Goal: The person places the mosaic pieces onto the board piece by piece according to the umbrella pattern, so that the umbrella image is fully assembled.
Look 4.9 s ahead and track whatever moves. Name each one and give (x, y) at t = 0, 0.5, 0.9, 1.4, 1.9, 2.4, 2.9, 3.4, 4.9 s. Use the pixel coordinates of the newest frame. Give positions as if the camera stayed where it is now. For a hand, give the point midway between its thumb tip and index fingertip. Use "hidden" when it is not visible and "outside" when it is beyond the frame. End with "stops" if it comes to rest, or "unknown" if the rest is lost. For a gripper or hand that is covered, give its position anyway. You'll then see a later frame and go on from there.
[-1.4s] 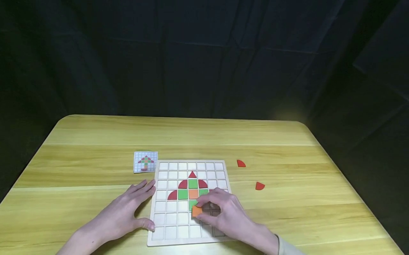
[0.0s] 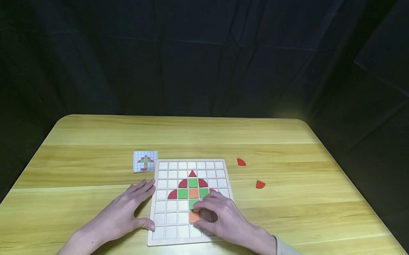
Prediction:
red quarter-circle mosaic tile: (260, 184) (260, 184) (260, 184) (260, 184) (260, 184) (259, 184) (255, 183) (231, 189) (195, 228)
right hand: (202, 213) (203, 211) (223, 188) (260, 180) (267, 182) (262, 182) (259, 180) (236, 186) (199, 225)

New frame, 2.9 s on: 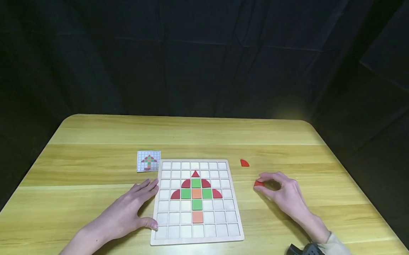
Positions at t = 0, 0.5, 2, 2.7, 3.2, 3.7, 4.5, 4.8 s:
red quarter-circle mosaic tile: (258, 184) (234, 190) (198, 228) stops
right hand: (262, 181) (239, 187) (202, 225) (202, 226) (216, 198) (247, 166) (250, 158) (245, 159)

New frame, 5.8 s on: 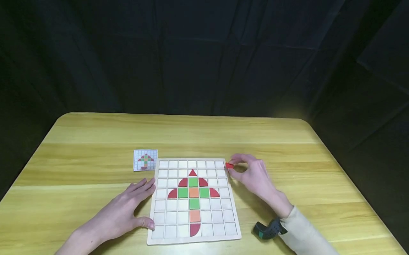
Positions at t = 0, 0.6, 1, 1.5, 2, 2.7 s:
red quarter-circle mosaic tile: (229, 166) (192, 206) (182, 229) stops
right hand: (236, 163) (200, 202) (189, 223) (189, 226) (188, 226) (189, 219)

